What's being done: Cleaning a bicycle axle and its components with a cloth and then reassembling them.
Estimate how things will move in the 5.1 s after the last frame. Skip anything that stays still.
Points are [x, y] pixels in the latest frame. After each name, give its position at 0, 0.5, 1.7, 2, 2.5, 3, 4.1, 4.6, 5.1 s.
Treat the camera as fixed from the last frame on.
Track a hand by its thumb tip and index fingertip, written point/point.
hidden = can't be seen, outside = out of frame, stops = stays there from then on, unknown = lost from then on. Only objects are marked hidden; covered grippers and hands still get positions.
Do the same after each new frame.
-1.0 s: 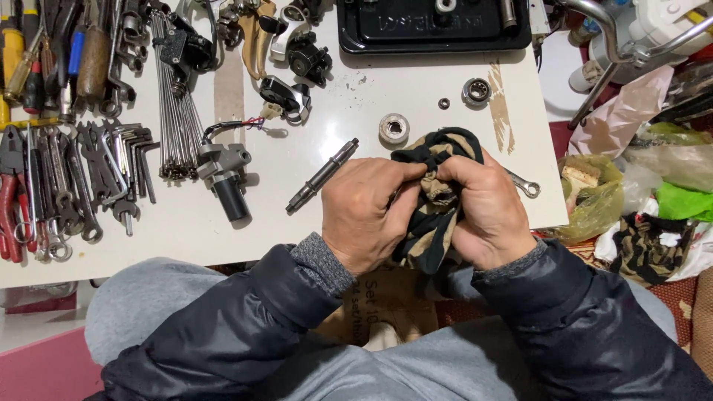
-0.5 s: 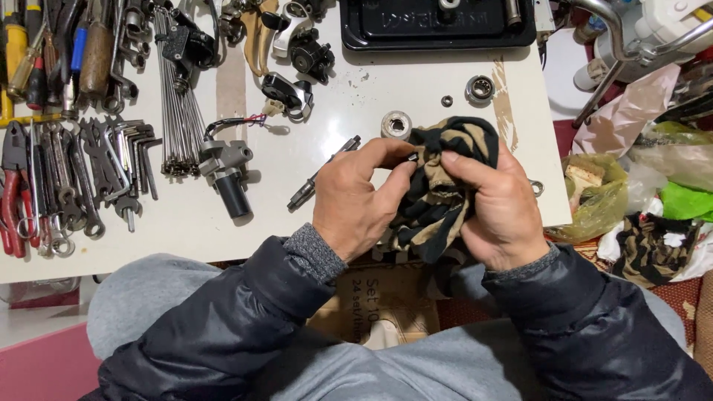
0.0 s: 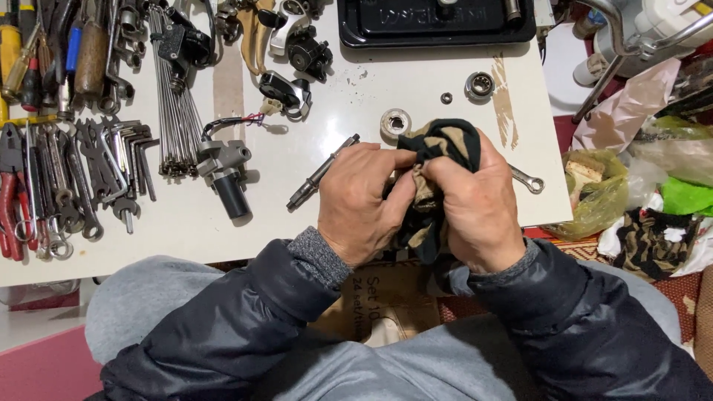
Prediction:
black and tan camouflage cloth: [435, 184] [435, 185] [439, 183] [433, 175] [440, 184] [441, 193] [451, 184] [441, 165] [452, 169]
small dark metal nut: hidden hidden [413, 152] hidden hidden hidden hidden hidden [420, 172]
left hand: [414, 169]/[412, 158] [415, 171]/[418, 160] [411, 159]/[409, 141] [407, 168]/[405, 136] [417, 169]/[414, 134] [417, 160]/[386, 194] [417, 160]/[426, 164] [417, 169]/[419, 171] [413, 167]/[421, 171]
right hand: [427, 164]/[428, 144] [433, 166]/[434, 152] [438, 149]/[443, 126] [420, 163]/[421, 126] [443, 154]/[430, 140] [452, 155]/[440, 147] [460, 147]/[455, 136] [425, 177]/[432, 140] [446, 156]/[441, 126]

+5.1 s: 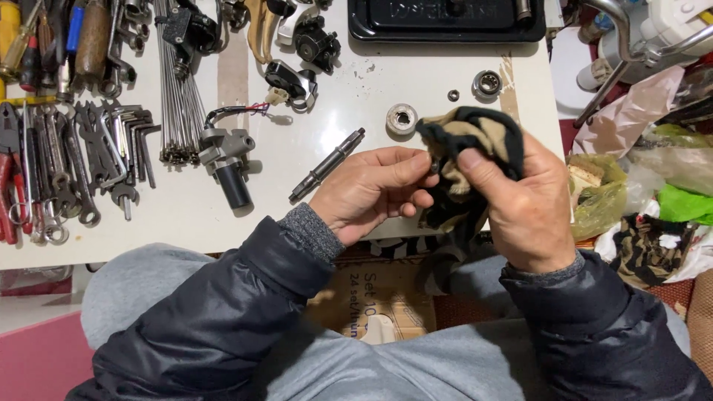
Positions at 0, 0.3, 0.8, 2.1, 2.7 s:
black and tan camouflage cloth: [466, 165] [456, 182] [456, 180] [473, 173] [452, 176]
small dark metal nut: [431, 167] hidden hidden [419, 154] hidden
left hand: [424, 162]/[432, 166] [434, 170]/[435, 184] [433, 172]/[431, 191] [414, 150]/[429, 137] [422, 162]/[430, 156]
right hand: [461, 151]/[456, 121] [449, 166]/[442, 153] [443, 169]/[439, 148] [473, 152]/[493, 123] [446, 176]/[438, 156]

